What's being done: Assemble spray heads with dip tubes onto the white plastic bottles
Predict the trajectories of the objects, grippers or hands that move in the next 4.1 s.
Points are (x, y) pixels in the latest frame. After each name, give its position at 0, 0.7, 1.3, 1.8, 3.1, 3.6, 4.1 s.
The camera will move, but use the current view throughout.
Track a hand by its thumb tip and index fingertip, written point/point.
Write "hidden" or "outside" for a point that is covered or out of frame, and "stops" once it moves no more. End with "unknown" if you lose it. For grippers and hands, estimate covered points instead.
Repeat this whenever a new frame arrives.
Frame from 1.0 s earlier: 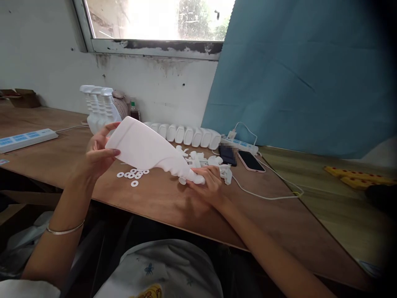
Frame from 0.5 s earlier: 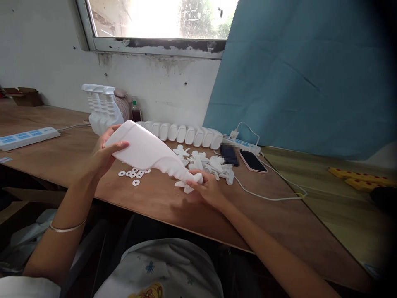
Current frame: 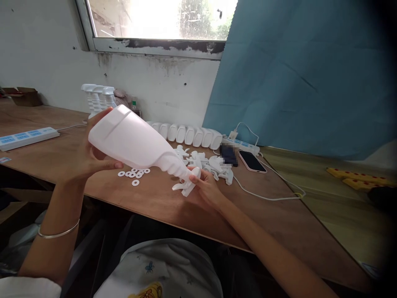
white bottle with spray head: (140, 146) (144, 152) (136, 174) (136, 149) (92, 160) (85, 146) (90, 139)
left hand: (125, 171)/(110, 108) (130, 160)/(119, 125) (161, 177)/(191, 170) (136, 163)/(146, 143) (114, 139)/(111, 130) (104, 147)/(93, 141) (105, 160)/(93, 153)
right hand: (189, 175)/(182, 171) (194, 176)/(196, 163) (183, 200)/(186, 210) (183, 194)/(184, 204) (183, 190)/(179, 191) (182, 190)/(178, 191) (182, 190)/(176, 189)

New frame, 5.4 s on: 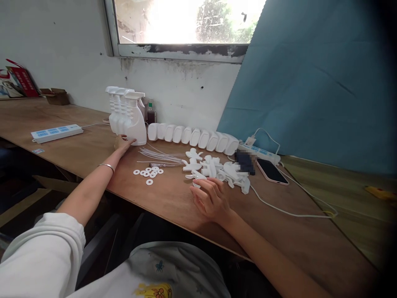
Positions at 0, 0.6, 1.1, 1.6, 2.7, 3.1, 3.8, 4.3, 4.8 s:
white trigger spray head: (197, 175) (197, 175) (197, 175) (197, 181) (193, 186) (191, 188) (186, 188) (186, 192) (187, 193)
right hand: (198, 192)/(191, 189) (198, 192)/(191, 189) (196, 191)/(190, 188) (200, 187)/(198, 178) (190, 191)/(188, 182) (189, 194)/(187, 184) (192, 194)/(190, 187) (187, 199)/(188, 196) (189, 197)/(188, 197)

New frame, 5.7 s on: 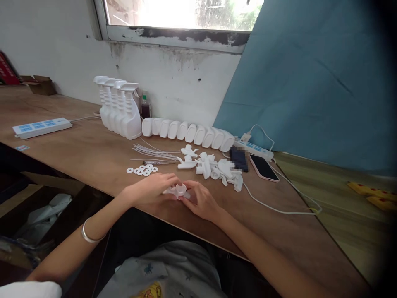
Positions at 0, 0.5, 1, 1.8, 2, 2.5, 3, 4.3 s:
thin white dip tube: hidden hidden (154, 150) (170, 131) (172, 136) (180, 141) (190, 145) (194, 147)
left hand: (176, 193)/(178, 185) (133, 159)/(134, 162) (136, 148)/(135, 150) (182, 178)/(181, 178) (183, 182)/(182, 182) (184, 184)/(183, 184) (186, 184)/(182, 186) (148, 147)/(148, 143)

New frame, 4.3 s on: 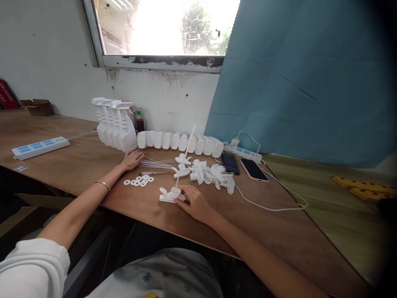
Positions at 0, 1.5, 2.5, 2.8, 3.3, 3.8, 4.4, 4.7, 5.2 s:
white trigger spray head: (172, 195) (172, 196) (200, 178) (198, 181) (194, 183) (195, 182) (200, 183) (199, 185) (202, 186)
white plastic bottle: (142, 140) (143, 140) (124, 130) (120, 145) (114, 142) (138, 154) (158, 162) stops
thin white dip tube: (185, 156) (184, 156) (194, 132) (169, 149) (165, 154) (179, 172) hidden hidden hidden
left hand: (145, 159)/(144, 154) (143, 143)/(141, 142) (100, 134)/(102, 131) (96, 144)/(101, 141) (86, 143)/(93, 142) (117, 147)/(119, 146) (137, 155)/(138, 152) (135, 152)/(136, 147) (133, 159)/(131, 150)
right hand: (177, 200)/(175, 189) (178, 200)/(174, 189) (197, 179)/(203, 178) (196, 184)/(201, 180) (193, 187)/(196, 183) (191, 185)/(195, 178) (192, 186)/(196, 179) (191, 187)/(196, 180) (193, 187)/(196, 183)

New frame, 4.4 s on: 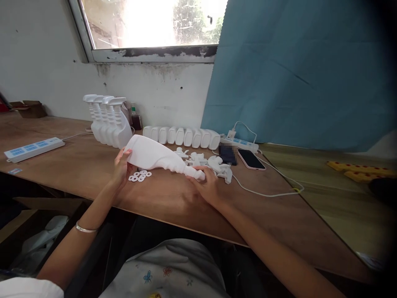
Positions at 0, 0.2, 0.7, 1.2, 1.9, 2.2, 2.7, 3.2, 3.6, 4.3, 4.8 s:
white plastic bottle: (153, 155) (151, 152) (150, 153) (144, 157) (152, 148) (150, 151) (147, 154) (151, 150) (152, 151) (147, 154) (152, 148)
left hand: (132, 149)/(133, 147) (129, 146)/(131, 141) (127, 153)/(125, 143) (111, 140)/(112, 149) (122, 145)/(121, 140) (110, 138)/(120, 145) (119, 145)/(120, 145) (123, 147)/(123, 136) (122, 149)/(123, 139) (126, 145)/(119, 143) (130, 150)/(122, 139)

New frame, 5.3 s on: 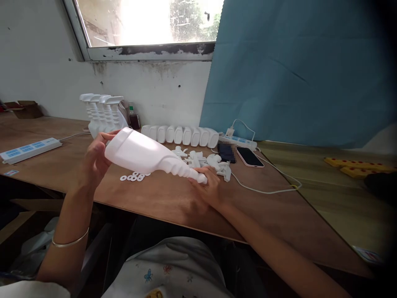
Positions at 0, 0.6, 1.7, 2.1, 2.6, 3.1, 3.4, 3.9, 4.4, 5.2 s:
white trigger spray head: (200, 178) (200, 178) (198, 180) (195, 181) (195, 186) (194, 188) (193, 188) (192, 188) (191, 186) (191, 191)
white plastic bottle: (144, 154) (149, 150) (147, 150) (151, 148) (153, 147) (146, 157) (150, 154) (148, 156) (147, 160) (143, 155)
left hand: (105, 142)/(116, 141) (125, 152)/(119, 139) (122, 152)/(119, 136) (128, 151)/(120, 143) (128, 151)/(124, 136) (98, 136)/(121, 142) (131, 156)/(124, 141) (109, 139)/(114, 144) (124, 151)/(115, 141) (128, 151)/(120, 132)
right hand: (190, 178)/(193, 173) (190, 178)/(193, 173) (188, 181)/(190, 177) (192, 174)/(190, 173) (192, 170)/(188, 176) (190, 172)/(187, 178) (190, 172)/(186, 177) (188, 173)/(186, 179) (185, 179)/(185, 179) (187, 176)/(183, 184)

